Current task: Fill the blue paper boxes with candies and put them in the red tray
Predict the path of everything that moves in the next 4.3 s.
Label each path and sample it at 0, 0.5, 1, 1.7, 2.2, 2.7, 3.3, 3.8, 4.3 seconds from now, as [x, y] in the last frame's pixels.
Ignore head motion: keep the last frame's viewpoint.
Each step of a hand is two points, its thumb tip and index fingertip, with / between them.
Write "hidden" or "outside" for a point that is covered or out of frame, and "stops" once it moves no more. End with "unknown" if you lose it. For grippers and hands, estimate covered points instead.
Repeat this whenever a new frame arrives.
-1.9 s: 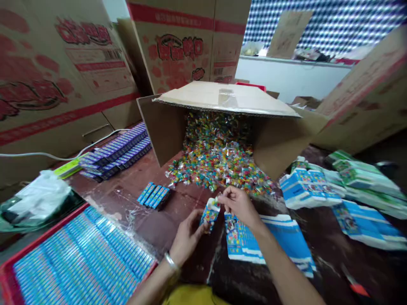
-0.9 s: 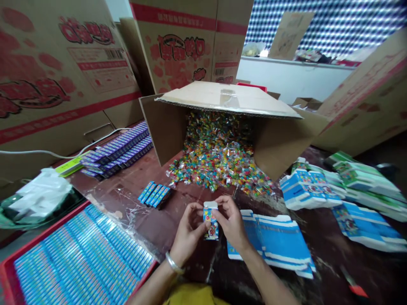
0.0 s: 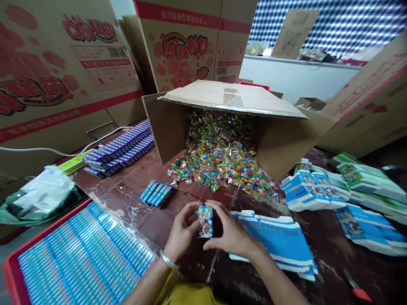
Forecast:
blue paper candy box: [205, 222] [169, 191] [167, 197] stops
blue paper candy box: [238, 244] [238, 244] [238, 244] [240, 228] [223, 234] [214, 224] [220, 235] [213, 237] [206, 233]
left hand: [207, 221]/[204, 208] [176, 196]/[172, 196] [228, 239]/[217, 212] [237, 241]/[228, 212] [220, 241]/[228, 233] [214, 222]/[211, 217] [215, 229]/[209, 217] [212, 231]/[209, 216] [207, 226]/[206, 217]
right hand: [206, 242]/[207, 205] [223, 215]/[227, 190] [239, 210]/[233, 208] [234, 206]/[236, 211] [223, 236]/[221, 231] [219, 218]/[218, 223] [221, 216]/[223, 213] [215, 216]/[218, 219] [215, 215]/[212, 218]

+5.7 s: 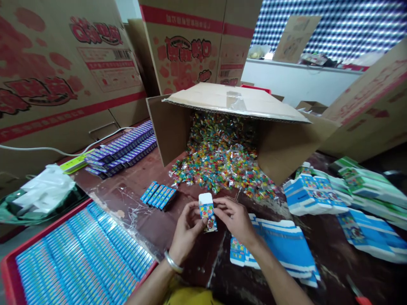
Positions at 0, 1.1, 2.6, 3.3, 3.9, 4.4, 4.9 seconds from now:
blue paper candy box: [207, 213] [210, 228] [202, 227] [172, 190] [173, 200] stops
blue paper candy box: hidden hidden hidden [237, 239] [241, 237] [218, 224] [217, 220]
left hand: [208, 218]/[204, 206] [209, 226]/[203, 214] [203, 222]/[201, 213] [193, 204]/[186, 194] [239, 256]/[230, 222] [225, 231]/[231, 217] [217, 221]/[220, 220]
right hand: [215, 210]/[213, 201] [210, 217]/[213, 214] [205, 249]/[205, 211] [247, 211]/[242, 211] [242, 215]/[241, 218] [231, 225]/[225, 213] [223, 223]/[227, 224]

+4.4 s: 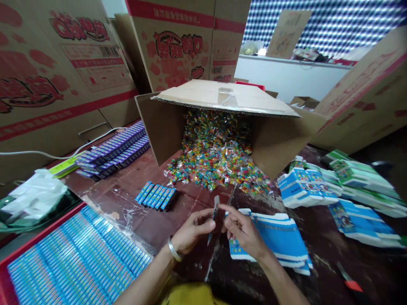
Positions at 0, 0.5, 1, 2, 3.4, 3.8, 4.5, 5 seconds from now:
blue paper candy box: [213, 220] [212, 217] [212, 225] [211, 231] [206, 214] [206, 213] [206, 224] [203, 223]
left hand: [220, 227]/[226, 213] [212, 218]/[215, 216] [212, 226]/[212, 211] [211, 229]/[208, 207] [206, 221]/[208, 214] [206, 220]/[201, 202] [206, 222]/[199, 213] [202, 221]/[201, 209]
right hand: [226, 221]/[220, 210] [218, 219]/[223, 220] [217, 217]/[216, 209] [214, 209]/[217, 214] [212, 198]/[210, 201] [210, 210]/[206, 202] [207, 210]/[210, 209] [204, 228]/[205, 211]

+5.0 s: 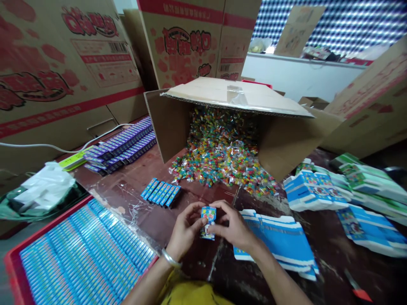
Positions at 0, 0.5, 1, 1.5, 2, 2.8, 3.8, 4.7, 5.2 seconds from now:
blue paper candy box: [208, 222] [186, 200] [177, 198] stops
blue paper candy box: hidden hidden [240, 235] [242, 235] [240, 227] [229, 239] [218, 233] [212, 235] [211, 221]
left hand: [208, 219]/[206, 207] [191, 204]/[187, 201] [234, 245]/[222, 210] [238, 249]/[230, 218] [242, 247]/[235, 217] [233, 258]/[242, 241] [219, 232]/[218, 220] [212, 227]/[213, 214] [206, 218]/[199, 211]
right hand: [209, 227]/[210, 209] [218, 225]/[222, 193] [241, 212]/[236, 210] [240, 214]/[240, 215] [242, 208]/[243, 212] [237, 253]/[235, 254] [223, 219]/[223, 222] [218, 219]/[219, 222] [227, 188]/[227, 184]

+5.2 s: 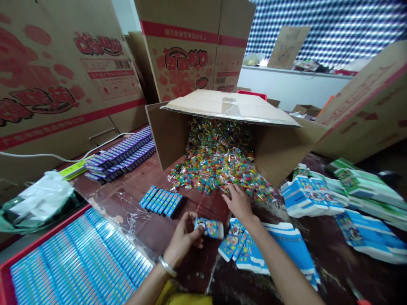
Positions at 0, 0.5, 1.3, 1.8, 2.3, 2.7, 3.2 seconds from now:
blue paper candy box: [209, 228] [201, 222] [209, 226] [210, 225] [213, 234] [212, 234] [206, 228]
left hand: [204, 225]/[197, 218] [204, 227]/[202, 225] [209, 232]/[211, 225] [213, 232]/[210, 217] [213, 230]/[205, 216] [212, 234]/[209, 216] [204, 222]/[200, 217]
right hand: [225, 195]/[225, 191] [222, 187]/[222, 190] [211, 212]/[209, 215] [215, 219]/[213, 215] [214, 218]/[217, 220] [215, 216]/[217, 221] [207, 245]/[209, 210]

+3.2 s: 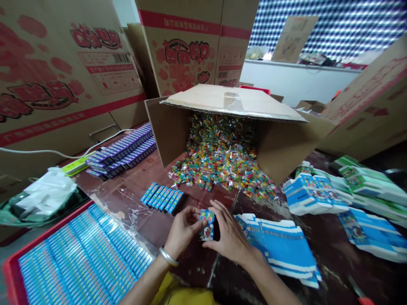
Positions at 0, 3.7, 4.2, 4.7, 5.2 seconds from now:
blue paper candy box: [207, 225] hidden [180, 204] stops
blue paper candy box: hidden [236, 223] [222, 243] [224, 240] [223, 225]
left hand: [205, 220]/[201, 214] [221, 207]/[217, 202] [216, 228]/[215, 212] [215, 226]/[207, 220] [211, 230]/[210, 222]
right hand: [208, 242]/[210, 207] [218, 211]/[219, 210] [220, 215]/[222, 222] [219, 253]/[216, 209] [267, 198]/[265, 194]

